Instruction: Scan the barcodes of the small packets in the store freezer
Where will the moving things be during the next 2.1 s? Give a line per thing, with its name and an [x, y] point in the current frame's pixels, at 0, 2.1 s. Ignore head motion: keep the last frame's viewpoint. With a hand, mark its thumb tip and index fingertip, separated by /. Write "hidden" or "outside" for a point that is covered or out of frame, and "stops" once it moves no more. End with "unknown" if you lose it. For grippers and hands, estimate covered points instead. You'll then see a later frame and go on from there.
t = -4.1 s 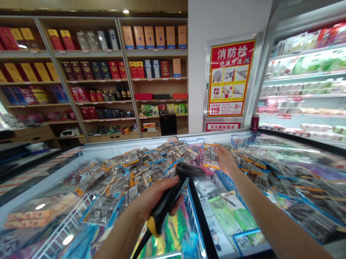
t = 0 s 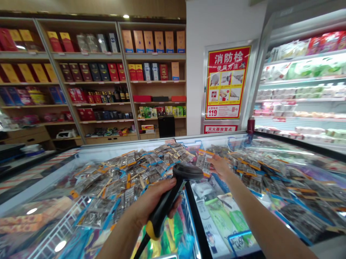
black and yellow barcode scanner: [170, 196] [143, 184]
left hand: [177, 180]/[176, 195] [147, 171]/[151, 182]

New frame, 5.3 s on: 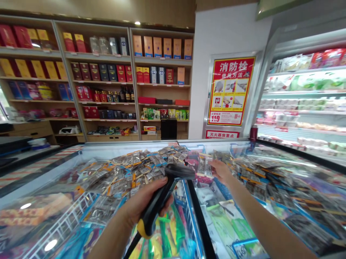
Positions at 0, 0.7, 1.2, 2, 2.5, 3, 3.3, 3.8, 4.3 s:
black and yellow barcode scanner: [162, 196] [167, 200] stops
left hand: [168, 179]/[171, 195] [174, 182]/[179, 197] [173, 181]/[180, 197] [174, 182]/[177, 198] [174, 181]/[177, 196] [173, 181]/[179, 197] [174, 181]/[178, 197] stops
right hand: [207, 162]/[209, 163] [209, 163]/[212, 164] [208, 164]/[212, 164] [213, 160]/[215, 161] [214, 159]/[216, 160] [214, 160]/[216, 161] [214, 159]/[216, 162] [213, 159]/[215, 161] [212, 159]/[212, 160]

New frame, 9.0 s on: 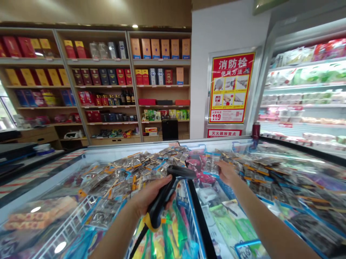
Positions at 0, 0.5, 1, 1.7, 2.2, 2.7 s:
black and yellow barcode scanner: [165, 193] [163, 203] [163, 203] [163, 204] [162, 203] [167, 192]
left hand: [172, 176]/[175, 189] [173, 185]/[175, 201] [173, 186]/[173, 203] [174, 187]/[173, 205] [173, 186]/[173, 202] [179, 174]/[179, 189]

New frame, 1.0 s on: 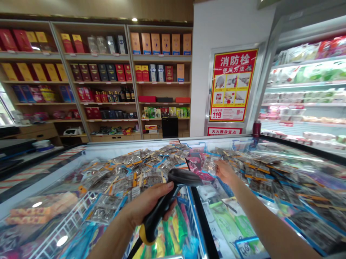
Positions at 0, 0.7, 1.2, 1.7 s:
black and yellow barcode scanner: [164, 200] [164, 201] [163, 200] [169, 189]
left hand: [174, 183]/[174, 200] [175, 184]/[174, 202] [174, 183]/[175, 199] [180, 171]/[180, 186]

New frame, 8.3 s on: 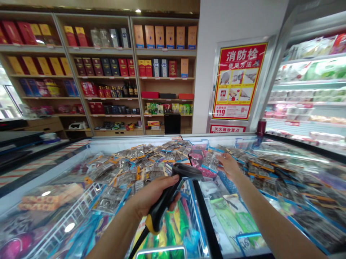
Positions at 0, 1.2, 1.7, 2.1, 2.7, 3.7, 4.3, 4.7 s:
black and yellow barcode scanner: [169, 193] [169, 195] [171, 179] [178, 181] [183, 185] [152, 180] [103, 186] [122, 184]
blue-edged clear snack packet: [212, 160] [214, 160] [213, 159] [219, 157] [220, 156] [242, 157] hidden hidden
orange-edged clear snack packet: [162, 197] [162, 197] [162, 197] [162, 197] [162, 197] [162, 197] [154, 195] [160, 180]
left hand: [181, 177]/[177, 191] [181, 178]/[179, 193] [180, 162]/[180, 176] [188, 167]/[188, 174] [195, 175]/[193, 181] [165, 165]/[164, 172] [115, 169]/[117, 175] [131, 166]/[135, 172]
right hand: [215, 156]/[219, 156] [215, 156]/[220, 157] [214, 157]/[220, 157] [220, 155]/[225, 154] [222, 153]/[227, 154] [248, 150]/[257, 151] [123, 226]/[121, 201] [153, 190]/[147, 186]

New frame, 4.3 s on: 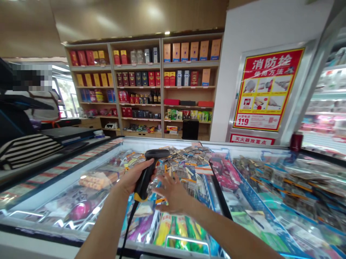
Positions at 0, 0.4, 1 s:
black and yellow barcode scanner: [147, 173] [159, 175] [186, 175]
orange-edged clear snack packet: [181, 190] [185, 178] [211, 175]
left hand: [155, 161]/[156, 166] [166, 161]/[168, 167] [194, 163]/[194, 170]
right hand: [157, 210]/[154, 190] [178, 187]/[173, 182] [212, 176]/[214, 176]

